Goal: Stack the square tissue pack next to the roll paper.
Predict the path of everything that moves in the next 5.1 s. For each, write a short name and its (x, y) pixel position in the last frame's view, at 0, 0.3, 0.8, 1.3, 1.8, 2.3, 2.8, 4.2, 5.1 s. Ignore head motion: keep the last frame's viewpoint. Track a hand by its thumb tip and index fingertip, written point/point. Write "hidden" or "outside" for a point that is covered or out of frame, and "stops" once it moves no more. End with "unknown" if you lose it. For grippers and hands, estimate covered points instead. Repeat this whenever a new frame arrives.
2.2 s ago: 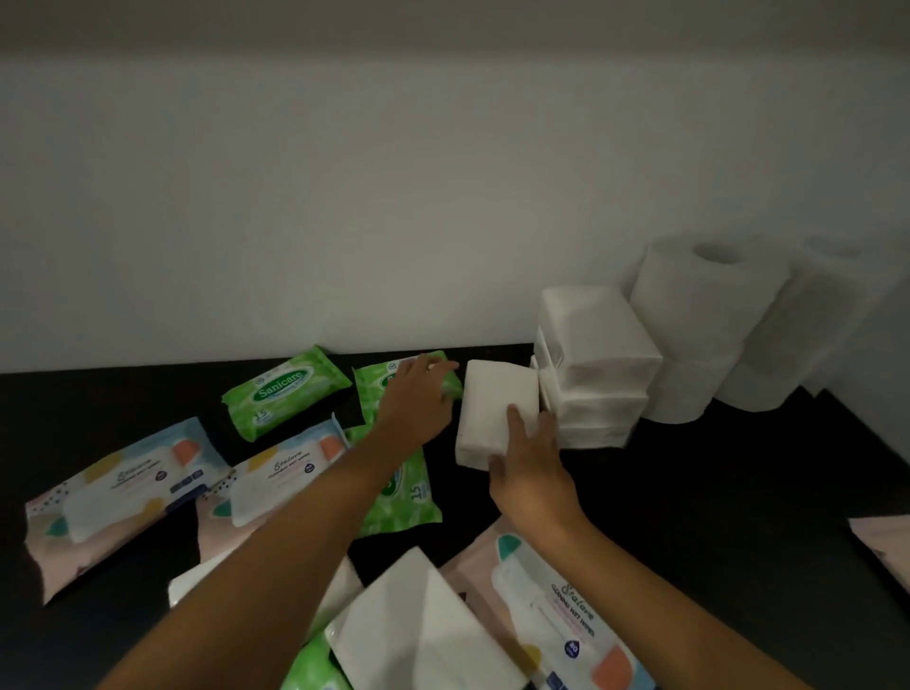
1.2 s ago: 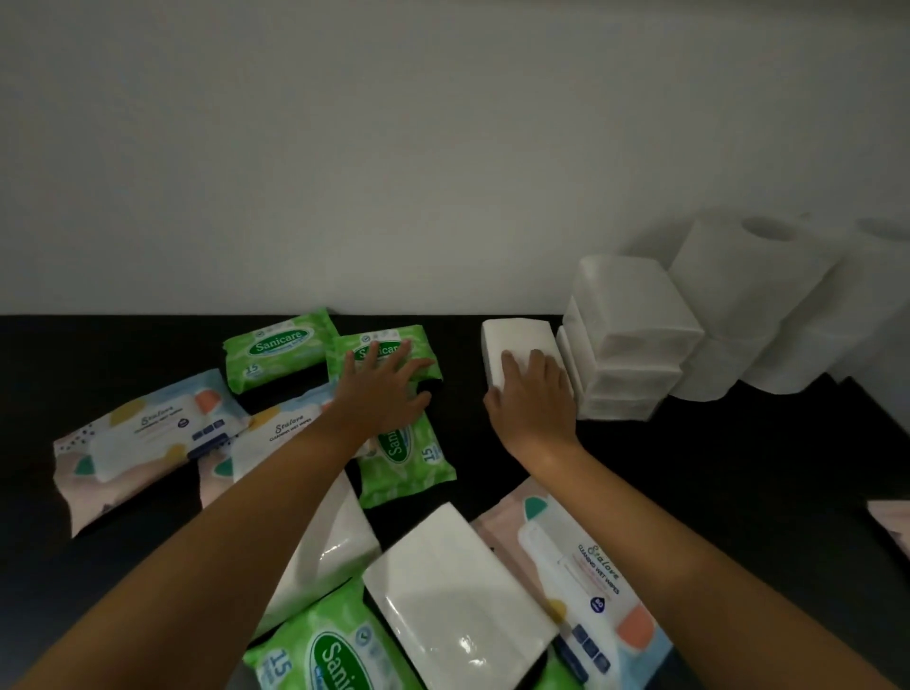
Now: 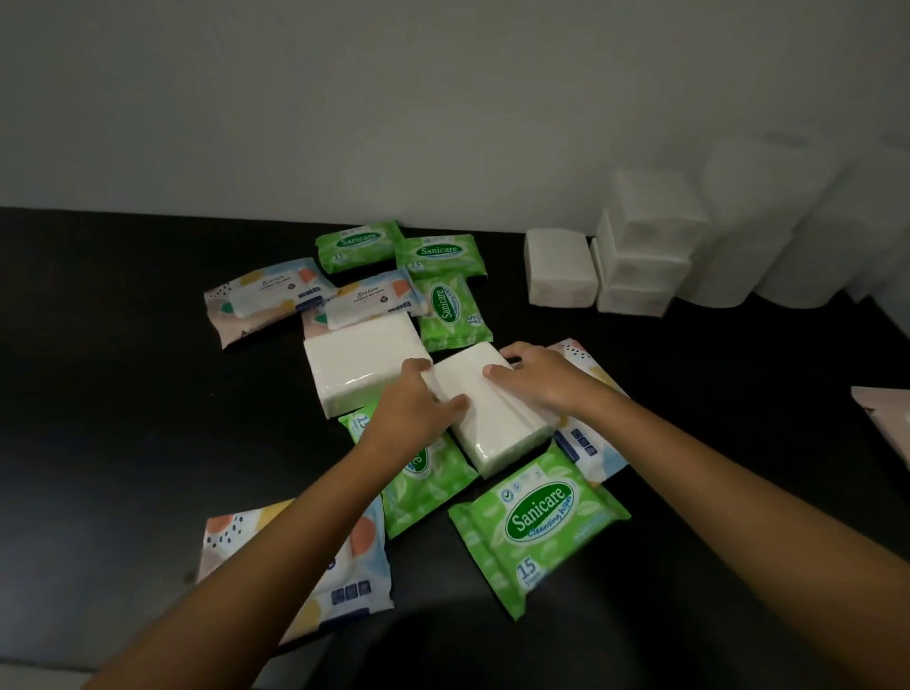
white square tissue pack: (488, 407) (502, 364) (537, 257) (553, 232) (570, 226) (563, 244) stops
white square tissue pack: (365, 363) (365, 363) (365, 363) (365, 363) (365, 363) (365, 363) (370, 359) (511, 228) (574, 205)
left hand: (467, 395)/(431, 363) (505, 361)/(451, 311) (524, 260)/(493, 227) (537, 235)/(516, 234) (552, 224)/(528, 225) (469, 225)/(453, 217) (342, 337)/(333, 334) (497, 214)/(483, 241) (551, 193)/(534, 197)
right hand: (482, 364)/(492, 355) (513, 331)/(516, 324) (553, 274)/(568, 237) (572, 257)/(572, 244) (600, 290)/(589, 282) (513, 299)/(503, 294) (409, 344)/(422, 335) (530, 243)/(558, 230) (599, 246)/(609, 243)

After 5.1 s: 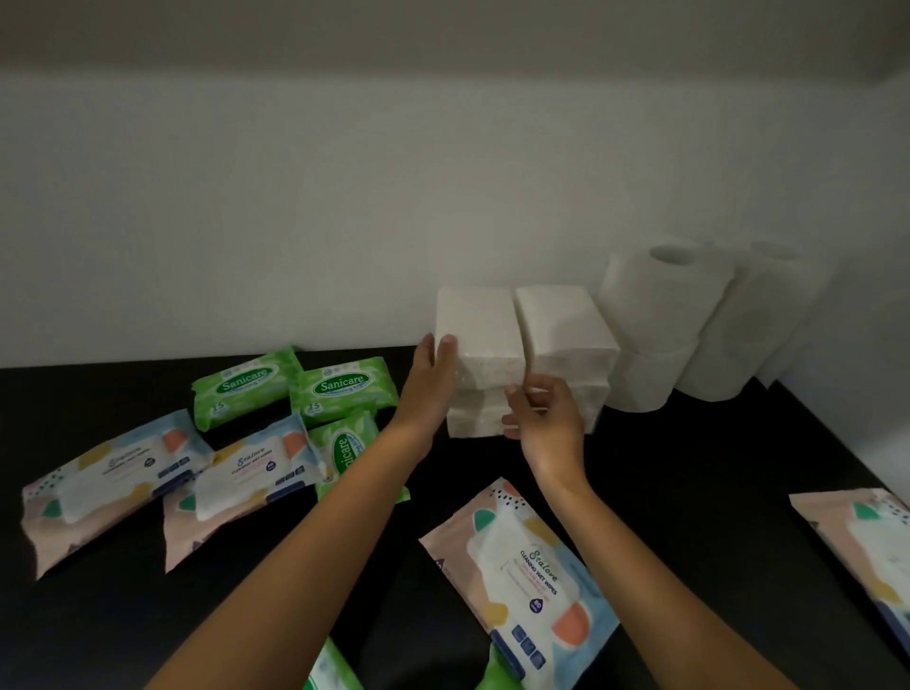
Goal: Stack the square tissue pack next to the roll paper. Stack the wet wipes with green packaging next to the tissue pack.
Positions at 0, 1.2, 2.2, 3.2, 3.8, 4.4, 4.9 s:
green Sanicare wipes pack: (348, 450) (348, 450) (372, 465) (371, 399) (389, 392) (357, 409) (361, 439)
green Sanicare wipes pack: (343, 387) (343, 387) (338, 385) (293, 398) (316, 396) (284, 349) (325, 376)
left hand: (450, 333)/(435, 328) (314, 410)/(318, 391) (334, 402)/(335, 366) (332, 404)/(286, 360) (339, 401)/(311, 393) (305, 346)/(295, 351) (341, 370)/(338, 362)
right hand: (512, 383)/(522, 378) (376, 467)/(388, 442) (352, 482)/(402, 452) (370, 414)/(387, 386) (372, 412)/(383, 386) (370, 399)/(364, 396) (372, 383)/(386, 374)

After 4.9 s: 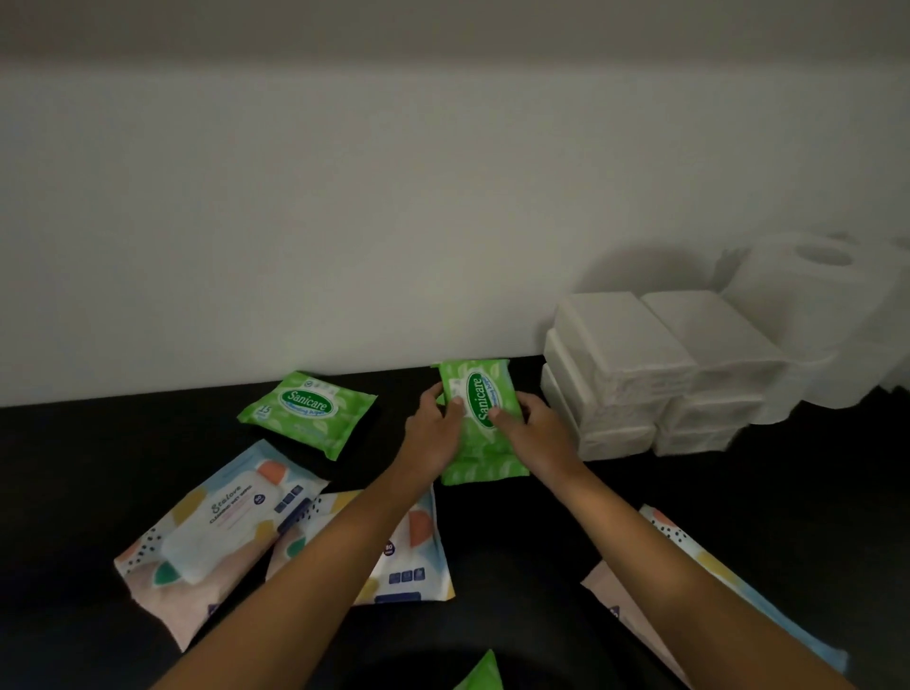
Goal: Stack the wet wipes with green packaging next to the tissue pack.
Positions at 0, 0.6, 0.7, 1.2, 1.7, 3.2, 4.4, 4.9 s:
green Sanicare wipes pack: (483, 468) (478, 470) (482, 472) (491, 466) (508, 466) stops
green Sanicare wipes pack: (479, 405) (475, 419) (479, 420) (492, 414) (504, 441) stops
green Sanicare wipes pack: (307, 410) (307, 410) (307, 410) (307, 410) (326, 410) (488, 384) (504, 438) (504, 438)
green Sanicare wipes pack: (483, 674) (483, 674) (483, 674) (483, 674) (483, 674) (483, 674) (483, 674) outside
left hand: (456, 393)/(441, 383) (464, 423)/(467, 423) (468, 424)/(472, 423) (480, 419)/(480, 416) (303, 398)/(296, 387) (472, 395)/(481, 389) (452, 665)/(427, 652) outside
right hand: (494, 406)/(500, 395) (501, 423)/(493, 412) (509, 425)/(497, 413) (521, 415)/(527, 392) (379, 391)/(392, 366) (513, 377)/(508, 363) (475, 645)/(504, 569) outside

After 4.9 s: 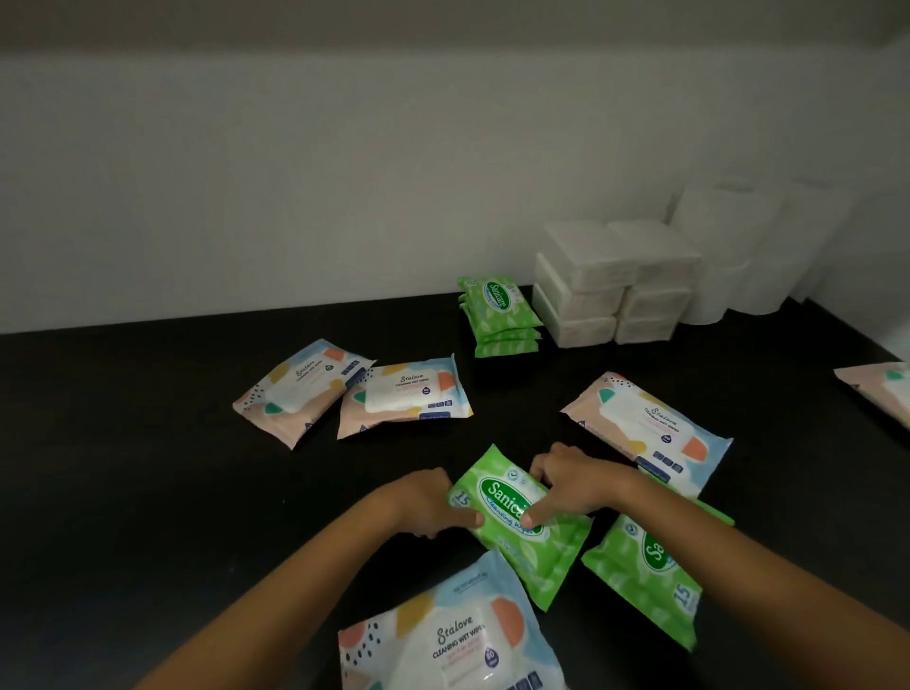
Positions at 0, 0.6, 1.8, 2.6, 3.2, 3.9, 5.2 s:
green Sanicare wipes pack: (518, 518) (496, 431) (493, 294) (504, 304) stops
green Sanicare wipes pack: (654, 563) (654, 563) (654, 563) (654, 563) (634, 548) (589, 488) (491, 285)
left hand: (486, 514)/(457, 497) (475, 407)/(462, 394) (481, 304)/(478, 292) (591, 373)/(593, 358) (670, 556)/(616, 500) (619, 475)/(590, 448) (490, 283)/(480, 280)
right hand: (520, 521)/(529, 483) (503, 438)/(509, 414) (510, 294)/(515, 293) (607, 367)/(618, 342) (685, 547)/(702, 555) (622, 516)/(630, 492) (526, 282)/(523, 269)

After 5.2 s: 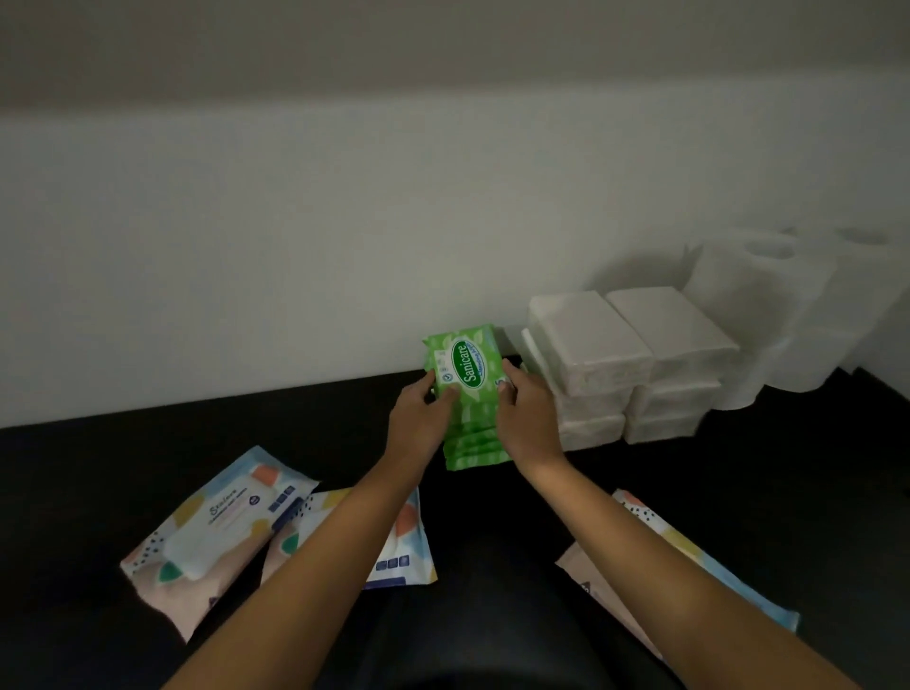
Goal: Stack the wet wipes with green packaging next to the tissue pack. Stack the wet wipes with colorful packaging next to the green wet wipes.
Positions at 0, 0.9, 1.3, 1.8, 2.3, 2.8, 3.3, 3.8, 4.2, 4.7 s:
colorful pastel wipes pack: (668, 569) (676, 606) (694, 629) (555, 621) (323, 471) (351, 410) (333, 432) (302, 497) stops
colorful pastel wipes pack: (370, 538) (370, 538) (370, 538) (370, 538) (370, 538) (370, 538) (370, 538) (337, 552) (315, 571) (300, 598)
left hand: (460, 382)/(450, 369) (606, 605)/(576, 561) (646, 638)/(599, 606) (472, 599)/(466, 588) (303, 485)/(309, 459) (346, 426)/(347, 417) (345, 442)/(346, 455) (316, 515)/(327, 487) (284, 539)/(296, 506) (321, 543)/(336, 522)
right hand: (507, 379)/(503, 357) (649, 580)/(682, 515) (652, 639)/(667, 584) (524, 608)/(541, 544) (329, 442)/(369, 428) (382, 418)/(406, 400) (376, 447)/(407, 422) (347, 538)/(413, 480) (353, 555)/(390, 521) (357, 525)/(364, 477)

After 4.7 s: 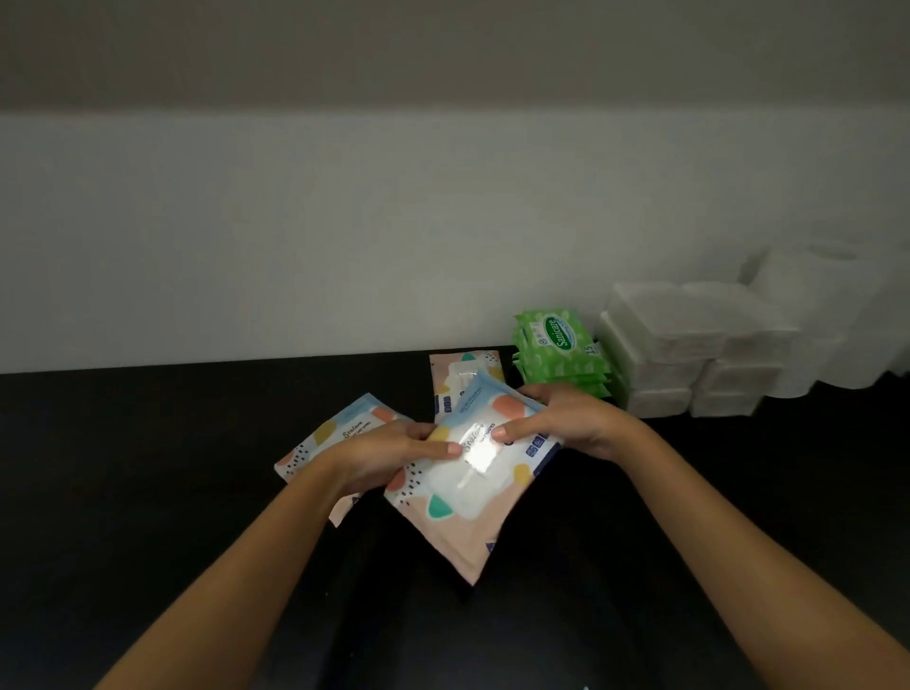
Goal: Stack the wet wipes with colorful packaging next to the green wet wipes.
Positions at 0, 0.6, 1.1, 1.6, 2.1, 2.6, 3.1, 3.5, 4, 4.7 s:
colorful pastel wipes pack: (472, 467) (456, 384) (465, 361) (458, 359) (448, 374) stops
colorful pastel wipes pack: (336, 438) (336, 438) (336, 438) (336, 438) (351, 455) (347, 451) (367, 386) (444, 365) (468, 367) (461, 371)
left hand: (457, 452)/(460, 443) (440, 388)/(441, 392) (449, 379)/(438, 378) (423, 385)/(408, 377) (338, 444)/(299, 430) (323, 460)/(315, 445) (336, 394)/(317, 398) (416, 379)/(418, 376) (435, 362)/(438, 362) (433, 374)/(417, 364)
right hand: (492, 436)/(490, 406) (484, 404)/(487, 396) (482, 394)/(493, 376) (460, 406)/(482, 371) (374, 445)/(381, 406) (349, 442)/(357, 397) (389, 385)/(400, 390) (452, 359)/(451, 353) (478, 349)/(489, 351) (488, 365)/(488, 352)

